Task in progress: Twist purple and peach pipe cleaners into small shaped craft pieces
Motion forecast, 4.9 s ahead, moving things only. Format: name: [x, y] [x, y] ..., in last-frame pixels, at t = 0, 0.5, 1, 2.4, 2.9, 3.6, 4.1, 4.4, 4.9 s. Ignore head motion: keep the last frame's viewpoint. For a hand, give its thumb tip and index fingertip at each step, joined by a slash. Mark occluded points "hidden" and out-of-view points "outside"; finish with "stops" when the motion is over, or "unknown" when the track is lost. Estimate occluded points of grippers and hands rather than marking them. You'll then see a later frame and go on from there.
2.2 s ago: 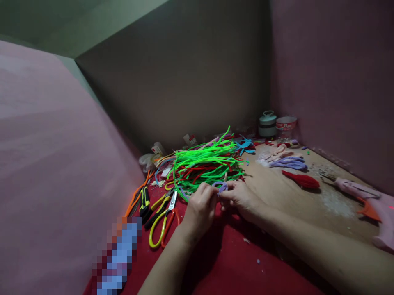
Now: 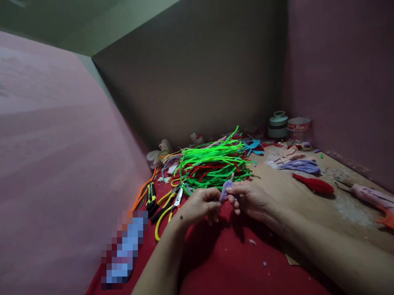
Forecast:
left hand: [224, 207]/[224, 206] [224, 210]/[229, 209] [228, 192]/[224, 192] [229, 191]/[225, 196] [226, 190]/[222, 193] [225, 189]/[223, 192] [228, 192]/[227, 190] [232, 193]/[230, 192] [229, 194]/[230, 193]
right hand: [227, 190]/[226, 195] [226, 194]/[228, 197] [224, 194]/[226, 200] [223, 186]/[228, 192] [224, 186]/[226, 191] [226, 184]/[230, 186] [224, 187]/[230, 191] [225, 189]/[231, 191] [227, 186]/[230, 185]

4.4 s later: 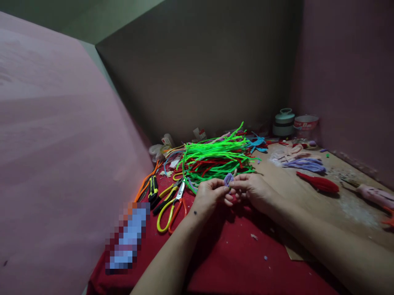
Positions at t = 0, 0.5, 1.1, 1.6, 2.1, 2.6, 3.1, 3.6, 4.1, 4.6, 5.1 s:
purple pipe cleaner piece: [228, 179] [227, 181] [227, 184] [227, 185] [229, 189] [231, 182] [231, 183] [232, 180] [231, 182] [229, 178] [230, 179]
left hand: [235, 188]/[232, 187] [231, 188]/[232, 188] [236, 194]/[233, 194] [236, 196]/[233, 195] [236, 199]/[233, 199] [234, 193]/[230, 188] [231, 192]/[232, 191] [232, 188]/[230, 191] [234, 189]/[228, 194] [230, 183]/[227, 189] [232, 184]/[230, 191]
right hand: [228, 184]/[234, 186] [230, 181]/[233, 180] [229, 185]/[227, 184] [229, 185]/[229, 185] [229, 183]/[230, 186] [229, 181]/[230, 183] [229, 180]/[234, 184] [229, 179]/[233, 182] [231, 176]/[232, 182] [229, 181]/[231, 180] [229, 184]/[232, 178]

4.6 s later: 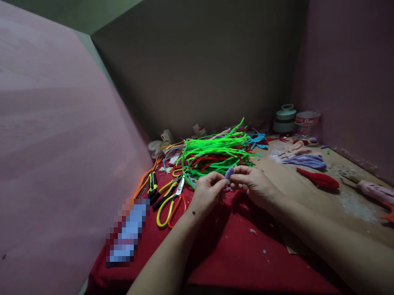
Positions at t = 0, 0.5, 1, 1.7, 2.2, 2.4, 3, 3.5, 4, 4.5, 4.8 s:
purple pipe cleaner piece: [229, 174] [230, 175] [228, 177] [228, 180] stops
left hand: [229, 179]/[227, 185] [232, 180]/[230, 187] [228, 183]/[224, 191] [231, 186]/[228, 192] [230, 187]/[227, 193] [229, 187]/[226, 193] [231, 185]/[225, 189] [233, 187]/[227, 192] [232, 188]/[226, 192] [224, 189]/[225, 193] [225, 190]/[226, 194]
right hand: [229, 177]/[231, 176] [229, 180]/[232, 175] [231, 176]/[225, 170] [229, 182]/[228, 175] [229, 181]/[228, 181] [229, 178]/[230, 184] [230, 170]/[229, 182] [228, 176]/[234, 183] [229, 177]/[232, 183] stops

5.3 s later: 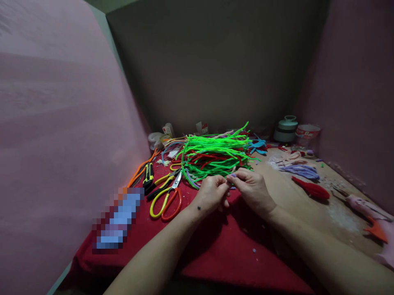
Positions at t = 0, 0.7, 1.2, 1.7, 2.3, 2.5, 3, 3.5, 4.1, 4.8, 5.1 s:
left hand: [230, 184]/[228, 189] [233, 187]/[231, 193] [232, 188]/[228, 193] [234, 191]/[229, 195] [232, 186]/[230, 192] [230, 187]/[229, 192] [229, 186]/[228, 190] [229, 183]/[228, 188] [230, 182]/[229, 186] [231, 183]/[228, 186] [231, 187]/[229, 190]
right hand: [229, 176]/[229, 184] [231, 177]/[228, 182] [234, 170]/[227, 170] [233, 172]/[233, 176] [231, 175]/[231, 179] [232, 173]/[229, 176] [230, 173]/[229, 179] [229, 174]/[225, 177] [230, 173]/[230, 174] [230, 175]/[230, 176] [232, 173]/[234, 173]

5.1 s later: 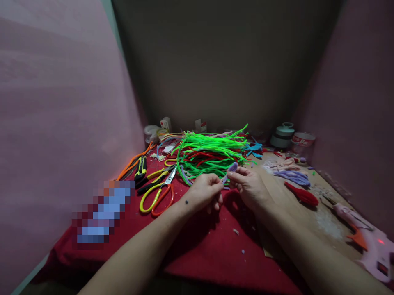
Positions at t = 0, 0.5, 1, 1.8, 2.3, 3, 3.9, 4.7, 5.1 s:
purple pipe cleaner piece: [231, 170] [230, 170] [230, 170] [222, 177] [219, 185] [220, 187] [217, 180] [217, 186] [217, 184]
left hand: [226, 187]/[223, 190] [227, 187]/[222, 186] [225, 186]/[222, 190] [216, 177]/[220, 173] [219, 177]/[219, 182] [222, 177]/[217, 183] [217, 170]/[214, 179] [218, 181]/[215, 185] [217, 177]/[214, 182]
right hand: [228, 173]/[229, 174] [228, 174]/[229, 174] [227, 174]/[228, 174] [219, 183]/[216, 187] [214, 187]/[219, 197] [215, 186]/[221, 198] [218, 182]/[222, 193] [218, 185]/[220, 190] [219, 183]/[220, 190]

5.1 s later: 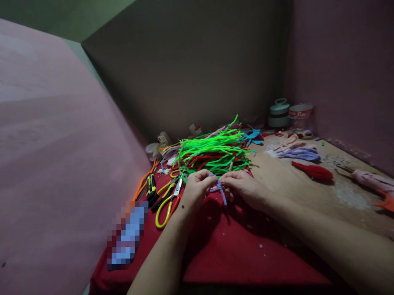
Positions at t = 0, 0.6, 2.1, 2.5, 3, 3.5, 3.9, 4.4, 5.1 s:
purple pipe cleaner piece: [219, 184] [221, 184] [222, 169] [218, 180] [218, 179] [219, 180] [219, 180] [220, 178] [222, 174]
left hand: [216, 178]/[215, 183] [219, 177]/[219, 183] [220, 176]/[220, 179] [217, 173]/[216, 177] [222, 176]/[222, 180] [217, 174]/[218, 180] [225, 180]/[221, 183] [220, 177]/[221, 181] [224, 179]/[221, 180]
right hand: [220, 183]/[222, 189] [219, 188]/[227, 194] [223, 175]/[229, 181] [219, 184]/[225, 189] [220, 184]/[225, 188] [220, 185]/[227, 189] [220, 185]/[226, 189] [222, 183]/[228, 188] [224, 181]/[225, 182]

